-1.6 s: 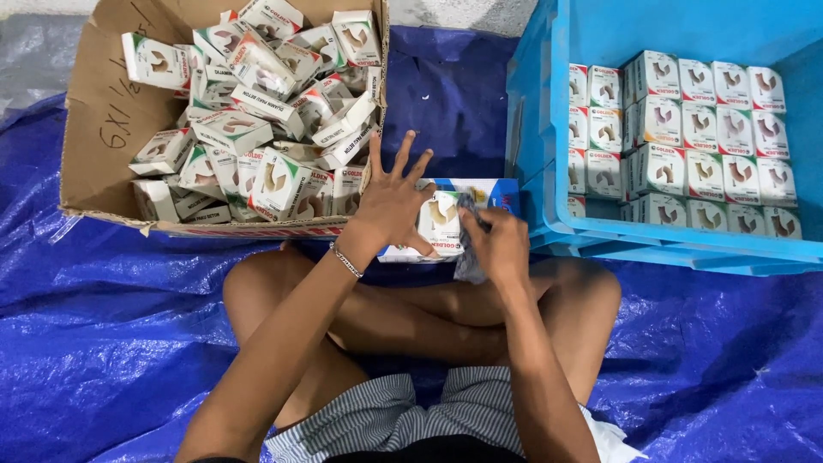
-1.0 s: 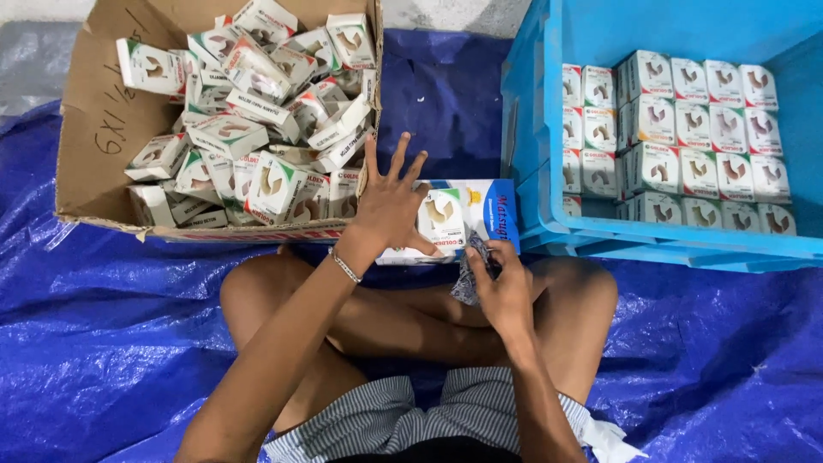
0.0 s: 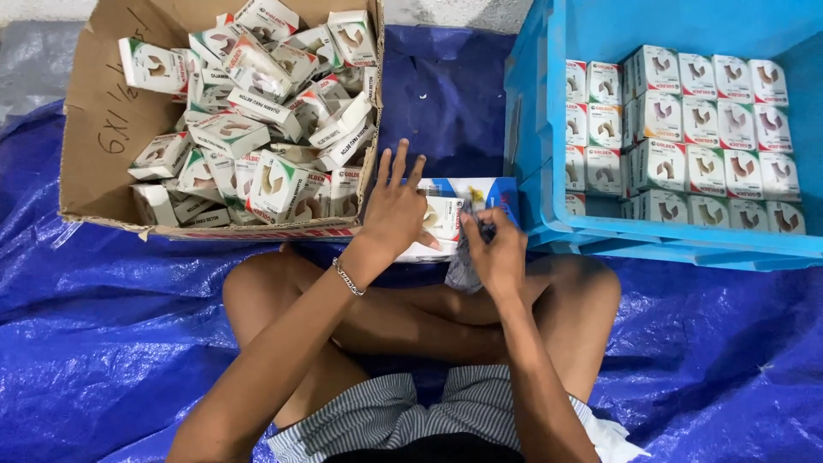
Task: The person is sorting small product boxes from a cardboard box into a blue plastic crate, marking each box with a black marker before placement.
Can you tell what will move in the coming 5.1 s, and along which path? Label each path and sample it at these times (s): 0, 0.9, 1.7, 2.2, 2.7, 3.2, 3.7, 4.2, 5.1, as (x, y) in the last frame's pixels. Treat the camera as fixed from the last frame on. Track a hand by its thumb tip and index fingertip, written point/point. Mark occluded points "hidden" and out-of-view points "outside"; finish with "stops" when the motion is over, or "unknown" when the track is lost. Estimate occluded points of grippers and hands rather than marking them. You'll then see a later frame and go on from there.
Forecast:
dark blue patterned cloth: (467, 247) (469, 244) (475, 209) (473, 249) (472, 201) (474, 228) (470, 213) (469, 230) (488, 238)
left hand: (441, 248)/(418, 196) (439, 248)/(416, 198) (440, 247)/(415, 196) (437, 244)/(414, 199) (439, 244)/(418, 198) (441, 246)/(417, 195) (441, 244)/(418, 197) (440, 244)/(418, 204) (453, 242)/(410, 216)
right hand: (461, 219)/(474, 219) (467, 248)/(465, 208) (473, 213)/(473, 185) (469, 244)/(474, 231) (464, 193)/(475, 183) (465, 227)/(473, 217) (466, 214)/(477, 206) (469, 215)/(478, 207) (488, 220)/(498, 206)

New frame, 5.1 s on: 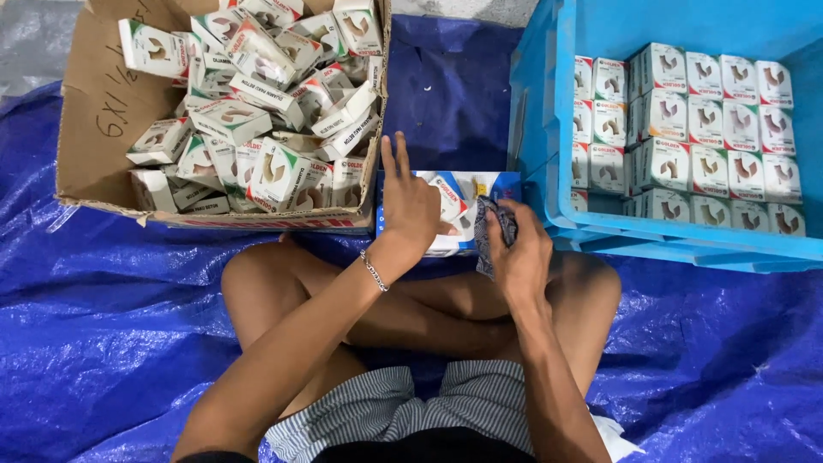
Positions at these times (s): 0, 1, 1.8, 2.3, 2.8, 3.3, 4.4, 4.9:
dark blue patterned cloth: (491, 231) (466, 215) (466, 206) (462, 244) (462, 218) (462, 221) (461, 221) (462, 229)
left hand: (456, 234)/(412, 208) (434, 253)/(413, 184) (436, 251)/(415, 185) (434, 252)/(413, 187) (436, 254)/(422, 183) (432, 253)/(429, 184) stops
right hand: (492, 213)/(502, 199) (462, 198)/(466, 185) (459, 192)/(473, 181) (461, 237)/(465, 219) (456, 214)/(465, 197) (461, 215)/(464, 196) (458, 215)/(454, 193) (459, 221)/(460, 201)

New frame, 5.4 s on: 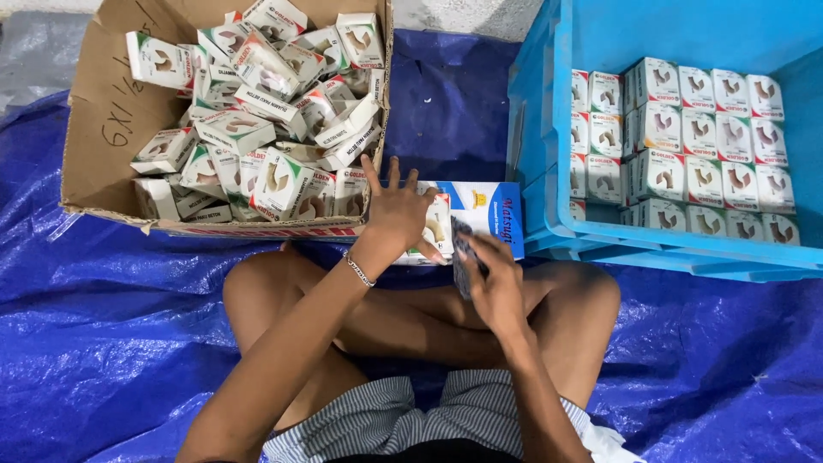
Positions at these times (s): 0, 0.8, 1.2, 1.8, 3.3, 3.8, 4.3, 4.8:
dark blue patterned cloth: (463, 253) (463, 246) (463, 246) (465, 262) (475, 263) (471, 209) (475, 255) (472, 239)
left hand: (437, 262)/(433, 195) (438, 260)/(432, 194) (437, 261)/(431, 195) (438, 262)/(429, 196) (446, 253)/(426, 206) stops
right hand: (463, 256)/(460, 235) (458, 236)/(458, 217) (463, 235)/(460, 214) (467, 266)/(464, 243) (476, 261)/(477, 240) (471, 201)/(474, 183) (478, 247)/(479, 228) (472, 230)/(479, 216)

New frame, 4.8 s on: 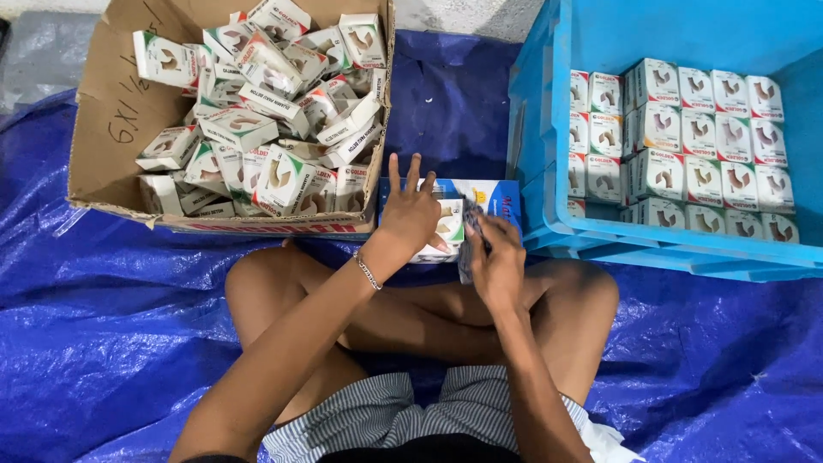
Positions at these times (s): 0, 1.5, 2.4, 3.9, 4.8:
dark blue patterned cloth: (471, 235) (471, 207) (473, 229) (470, 212) (471, 221)
left hand: (444, 249)/(426, 209) (445, 249)/(427, 207) (459, 243)/(416, 220) (439, 262)/(430, 193) (439, 262)/(434, 193)
right hand: (470, 227)/(478, 213) (469, 201)/(472, 187) (470, 221)/(473, 205) (465, 204)/(473, 191) (464, 213)/(473, 201)

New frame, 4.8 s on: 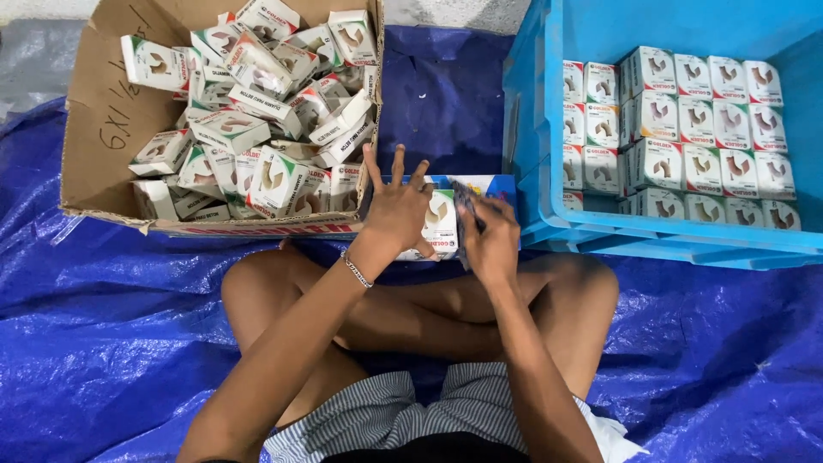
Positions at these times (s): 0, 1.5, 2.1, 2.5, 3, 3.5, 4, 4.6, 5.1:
dark blue patterned cloth: (465, 216) (465, 262) (463, 202) (467, 272) (474, 227) (471, 212) (471, 224) (472, 244) (468, 202)
left hand: (434, 258)/(428, 189) (433, 261)/(428, 190) (433, 259)/(429, 189) (436, 259)/(425, 190) (449, 248)/(401, 215) (436, 246)/(422, 195) (433, 248)/(423, 196) (441, 241)/(419, 194) (438, 247)/(418, 196)
right hand: (459, 208)/(467, 196) (462, 254)/(467, 239) (460, 195)/(467, 181) (462, 256)/(470, 239) (471, 217)/(480, 204) (466, 205)/(474, 193) (461, 216)/(470, 201) (465, 235)/(473, 222) (465, 195)/(471, 183)

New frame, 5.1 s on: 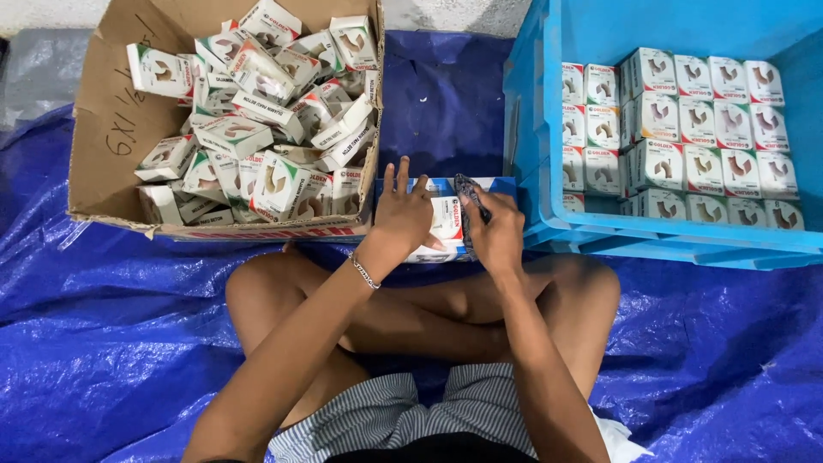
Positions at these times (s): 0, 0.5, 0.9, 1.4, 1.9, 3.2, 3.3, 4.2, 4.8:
dark blue patterned cloth: (468, 205) (472, 254) (468, 220) (462, 233) (457, 242) (441, 223) (440, 240) (455, 250) (487, 230)
left hand: (439, 249)/(419, 199) (446, 247)/(407, 226) (451, 233)/(409, 206) (430, 264)/(419, 195) (428, 264)/(421, 195) (430, 264)/(424, 194) (428, 267)/(422, 195) (424, 268)/(426, 192) (460, 201)/(438, 218)
right hand: (465, 197)/(471, 185) (468, 243)/(476, 229) (462, 207)/(472, 196) (453, 220)/(459, 209) (447, 239)/(450, 223) (432, 228)/(437, 208) (433, 242)/(436, 222) (443, 243)/(451, 226) (495, 206)/(502, 190)

